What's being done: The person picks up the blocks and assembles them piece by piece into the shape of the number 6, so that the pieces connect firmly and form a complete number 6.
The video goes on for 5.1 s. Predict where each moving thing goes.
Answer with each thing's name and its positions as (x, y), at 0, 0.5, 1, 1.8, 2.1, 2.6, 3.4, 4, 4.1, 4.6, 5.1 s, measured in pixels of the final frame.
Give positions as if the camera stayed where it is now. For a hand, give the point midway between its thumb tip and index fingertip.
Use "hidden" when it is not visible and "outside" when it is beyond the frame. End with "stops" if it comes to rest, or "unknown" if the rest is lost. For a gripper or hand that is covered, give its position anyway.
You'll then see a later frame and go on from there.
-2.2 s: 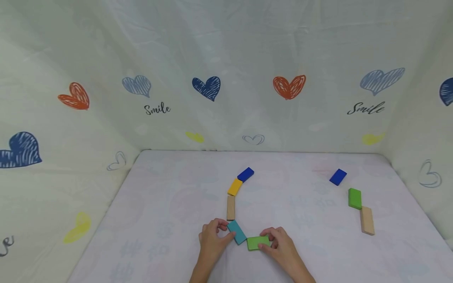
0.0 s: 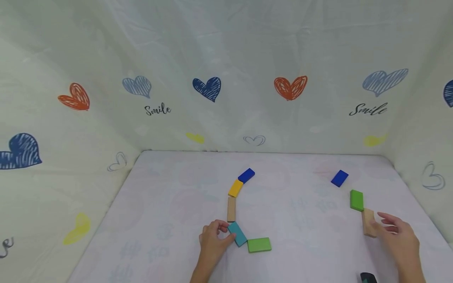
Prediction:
plain wooden block: (369, 222) (370, 223) (369, 223) (360, 225) (348, 225) (322, 227) (291, 229) (284, 228) (283, 228) (279, 229) (278, 228)
right hand: (379, 218) (375, 215) (372, 215) (367, 219) (354, 219) (327, 223) (292, 224) (286, 223) (284, 223) (282, 224) (281, 223)

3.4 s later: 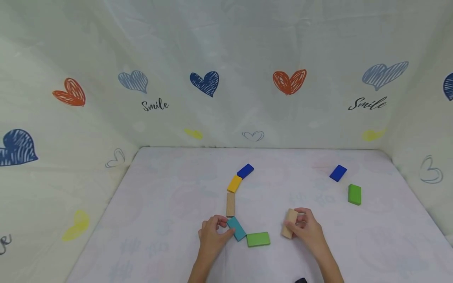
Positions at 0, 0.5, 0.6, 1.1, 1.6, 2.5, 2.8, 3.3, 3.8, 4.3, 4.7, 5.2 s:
plain wooden block: (290, 224) (283, 223) (282, 223) (278, 224) stops
right hand: (290, 219) (284, 219) (283, 218) (281, 219) (280, 218) (280, 219) (280, 219) (279, 219) (279, 219) (294, 206) (321, 189) (338, 177)

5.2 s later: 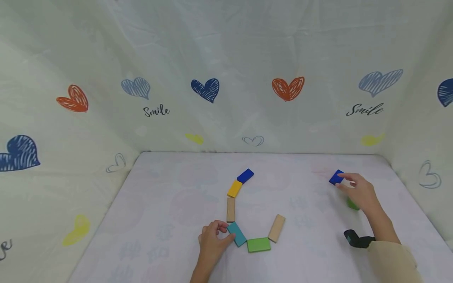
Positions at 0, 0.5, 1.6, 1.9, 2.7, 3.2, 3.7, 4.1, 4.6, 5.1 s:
dark blue block: (337, 178) (338, 178) (336, 176) (333, 177) (312, 191) (300, 194) (287, 196) (277, 201) (272, 205) (271, 205)
right hand: (338, 181) (340, 178) (338, 177) (333, 177) (309, 194) (297, 197) (284, 200) (274, 205) stops

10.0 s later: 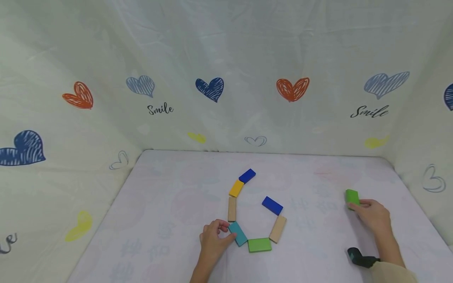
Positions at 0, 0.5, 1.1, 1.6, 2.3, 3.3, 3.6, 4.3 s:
green block: (352, 199) (335, 194) (307, 191) (289, 187) (265, 191) (250, 200) (249, 201) (246, 199)
right hand: (359, 205) (341, 199) (312, 196) (293, 191) (268, 193) (251, 201) stops

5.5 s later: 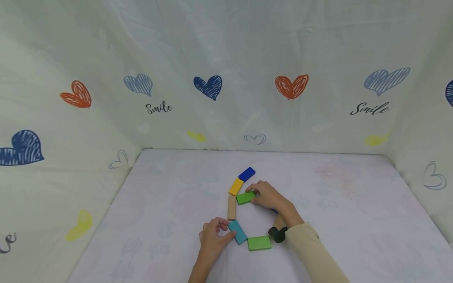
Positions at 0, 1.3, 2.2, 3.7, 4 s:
dark blue block: (275, 211) (271, 203) (271, 203) (265, 201) (265, 201)
right hand: (247, 199) (272, 206) (271, 206) (266, 204) (266, 205)

